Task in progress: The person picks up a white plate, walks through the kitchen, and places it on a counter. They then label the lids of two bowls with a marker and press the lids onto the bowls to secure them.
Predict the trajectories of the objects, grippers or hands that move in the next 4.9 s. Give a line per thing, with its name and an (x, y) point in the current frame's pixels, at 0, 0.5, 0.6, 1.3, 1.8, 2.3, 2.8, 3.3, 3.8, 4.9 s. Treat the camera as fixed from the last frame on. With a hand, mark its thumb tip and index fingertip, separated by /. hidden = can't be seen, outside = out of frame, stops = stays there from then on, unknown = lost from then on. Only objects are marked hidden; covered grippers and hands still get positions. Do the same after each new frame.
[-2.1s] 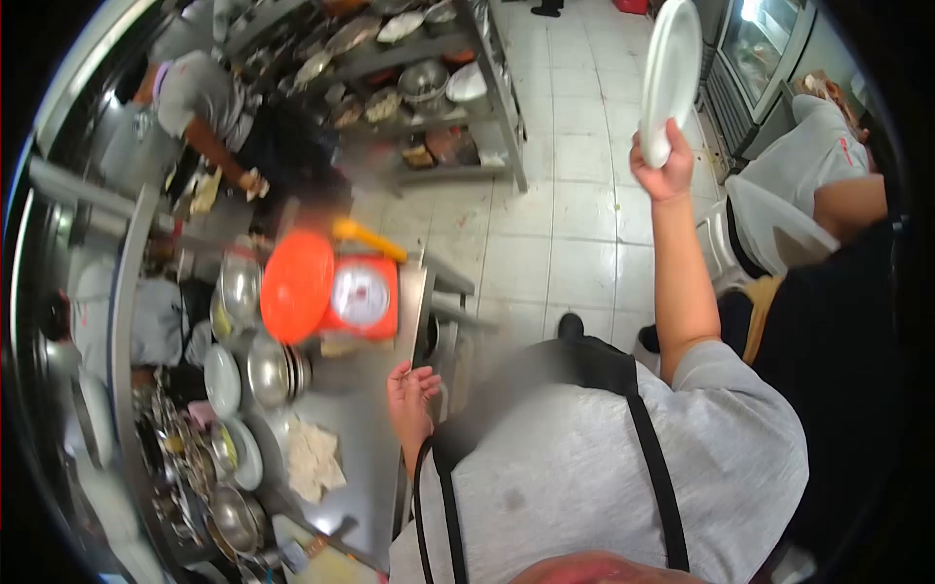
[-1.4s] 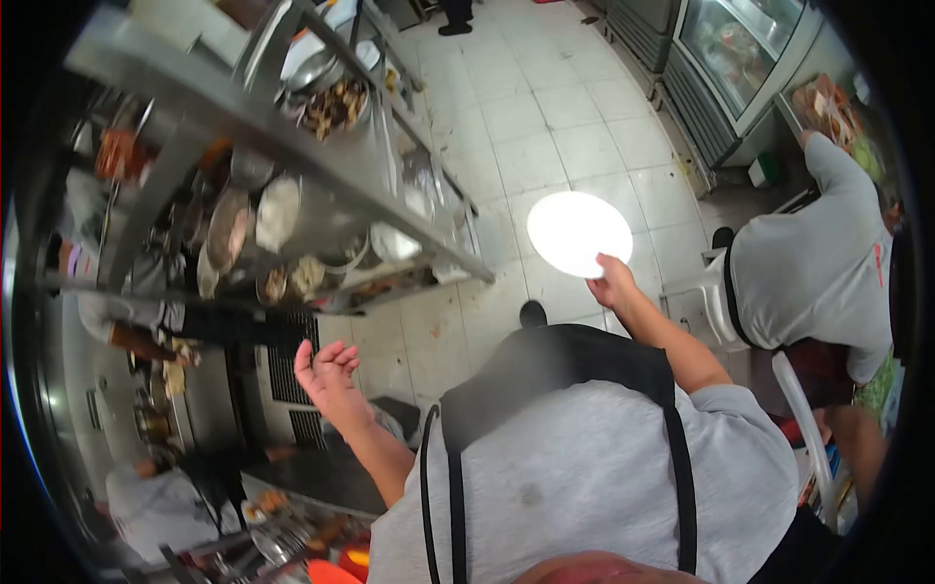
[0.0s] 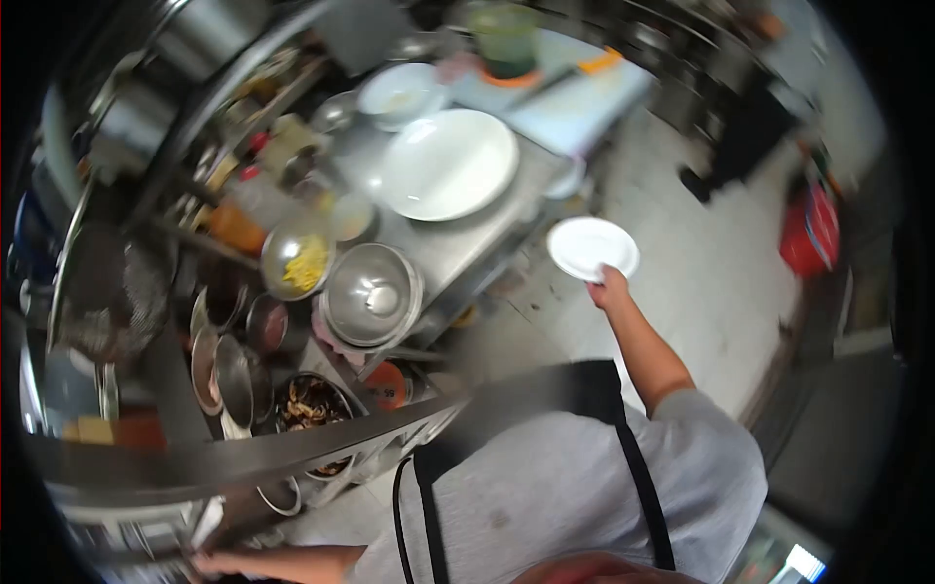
left hand: (191, 532)/(186, 530) (421, 529)/(429, 529) (452, 526)/(454, 533) (553, 572)/(552, 578) outside outside outside unknown
right hand: (602, 265)/(601, 260) (573, 176)/(567, 179) (570, 174)/(566, 179) (542, 342)/(542, 337) (424, 492)/(421, 488) (382, 557)/(383, 550) outside outside outside outside

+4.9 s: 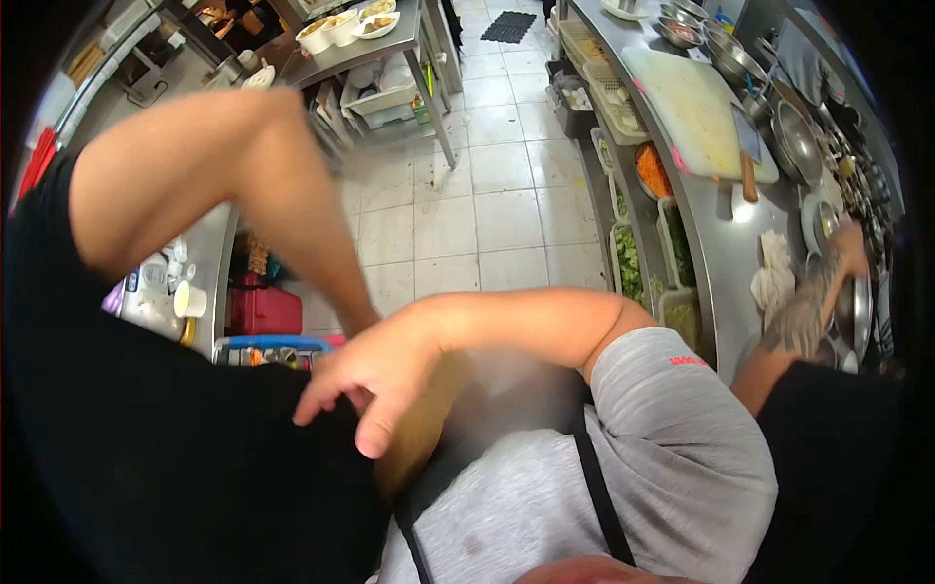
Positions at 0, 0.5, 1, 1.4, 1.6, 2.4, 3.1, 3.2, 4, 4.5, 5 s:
white paper bowl of soup: hidden (188, 197) (188, 197) (188, 197) (188, 197) (188, 197) (185, 202) (185, 204) (180, 227) (178, 236) (177, 236)

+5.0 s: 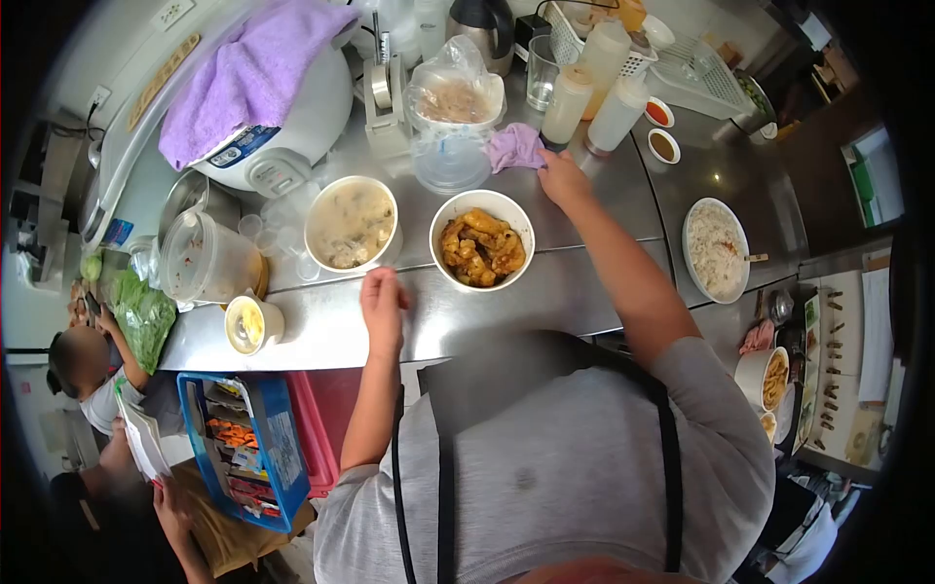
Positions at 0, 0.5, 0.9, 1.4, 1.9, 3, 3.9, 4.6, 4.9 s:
white paper bowl of glazed chicken: (482, 241) (488, 240) (507, 261) (523, 256) (542, 262) (537, 240) (533, 216) (508, 220) (495, 249)
small purple cloth: (516, 147) (568, 180) (529, 197) hidden hidden (589, 224) (567, 246) (601, 215) (608, 201)
left hand: (388, 272)/(391, 271) (488, 200)/(484, 183) (497, 209)/(490, 207) (497, 218)/(490, 217) (508, 237)/(501, 234) (509, 224)/(476, 208) (505, 213)/(468, 209) (483, 231)/(486, 223) (458, 244)/(466, 241)
right hand: (544, 168)/(545, 153) (581, 148)/(584, 151) (513, 201)/(512, 199) (534, 210)/(530, 204) (541, 221)/(534, 216) (590, 211)/(578, 208) (587, 249)/(578, 245) (625, 198)/(618, 188) (550, 175)/(549, 174)

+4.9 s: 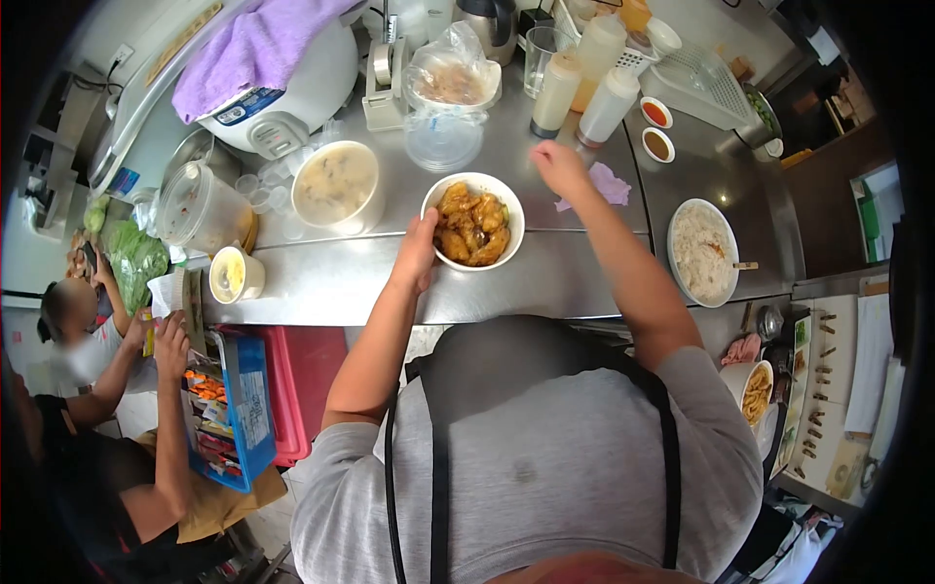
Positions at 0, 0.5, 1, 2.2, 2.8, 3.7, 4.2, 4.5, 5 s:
white paper bowl of glazed chicken: (472, 222) (455, 235) (473, 224) (473, 224) (473, 224) (479, 225) (481, 218) (485, 221) (493, 217)
small purple cloth: (602, 187) (602, 187) (602, 187) (602, 187) (602, 187) (602, 187) (602, 187) (597, 187) (481, 157)
clear plastic lid: (443, 142) (476, 155) (542, 159) hidden hidden hidden hidden hidden hidden
clear plastic lid: hidden (449, 145) (449, 145) (506, 238) (494, 235) (478, 221) (481, 215) (485, 217) (492, 214)
left hand: (433, 210)/(444, 211) (412, 212)/(425, 216) (428, 182)/(439, 188) (480, 281)/(484, 278) (483, 280)/(488, 275) (443, 181)/(449, 179) (444, 178)/(452, 181) (445, 190)/(453, 190) (449, 189)/(453, 186)
right hand: (534, 156)/(534, 155) (504, 141)/(514, 133) (575, 156)/(582, 156) (645, 424)/(650, 429) (593, 371)/(592, 366) (499, 177)/(500, 180) (503, 162)/(502, 167) (561, 183)/(565, 170) (490, 175)/(483, 170)

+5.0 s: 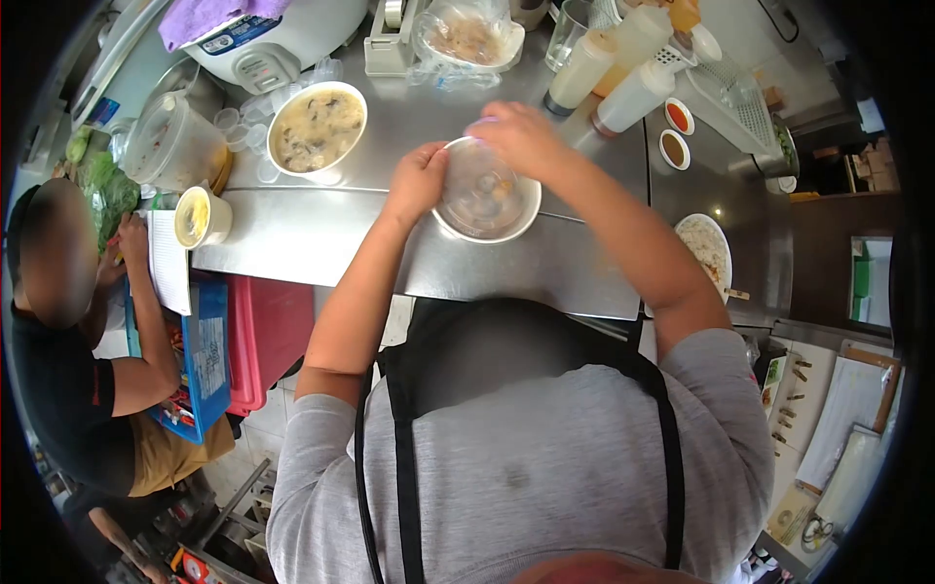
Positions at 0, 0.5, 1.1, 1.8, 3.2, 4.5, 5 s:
white paper bowl of glazed chicken: (486, 190) (488, 177) (473, 168) (466, 150) (466, 150) (485, 161) (462, 150)
small purple cloth: (486, 123) (502, 142) (655, 191) hidden (617, 223) stops
clear plastic lid: (486, 187) (488, 175) (474, 165) (467, 148) (467, 148) (487, 157) (463, 146)
left hand: (443, 151)/(448, 148) (469, 126)/(469, 120) (426, 130)/(431, 126) (344, 89)/(348, 81) (393, 25)/(379, 25) (434, 122)/(447, 120) (423, 156)/(432, 149)
right hand: (492, 144)/(486, 137) (510, 137)/(505, 132) (662, 186)/(663, 185) (449, 30)/(438, 48) (403, 171)/(403, 187) (533, 200)/(541, 181) (505, 147)/(495, 147)

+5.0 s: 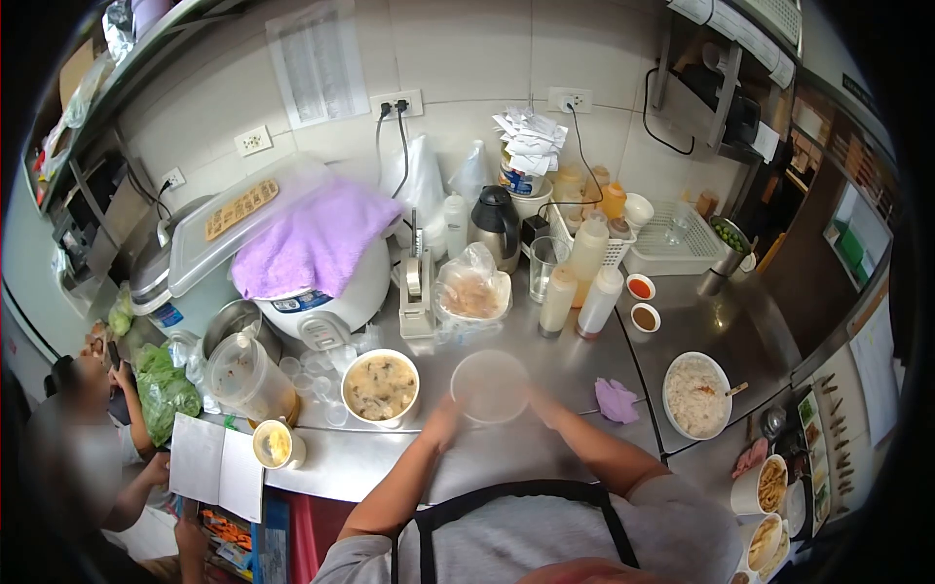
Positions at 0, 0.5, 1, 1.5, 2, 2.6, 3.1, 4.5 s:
white marker pen: hidden hidden hidden (488, 308) (572, 367) (503, 370) (508, 371) (515, 370)
black marker cap: hidden hidden hidden hidden (527, 444) (442, 396) stops
left hand: (462, 398)/(466, 391) (468, 407)/(468, 396) (463, 405)/(463, 393) (463, 418)/(438, 389) (532, 450)/(533, 443) (460, 391)/(449, 395) stops
right hand: (519, 379)/(512, 379) (425, 250)/(427, 253) (415, 234)/(425, 231) (477, 317)/(483, 301) (557, 356)/(551, 370) (473, 380)/(483, 380) (480, 384)/(487, 385) (492, 377)/(499, 379)

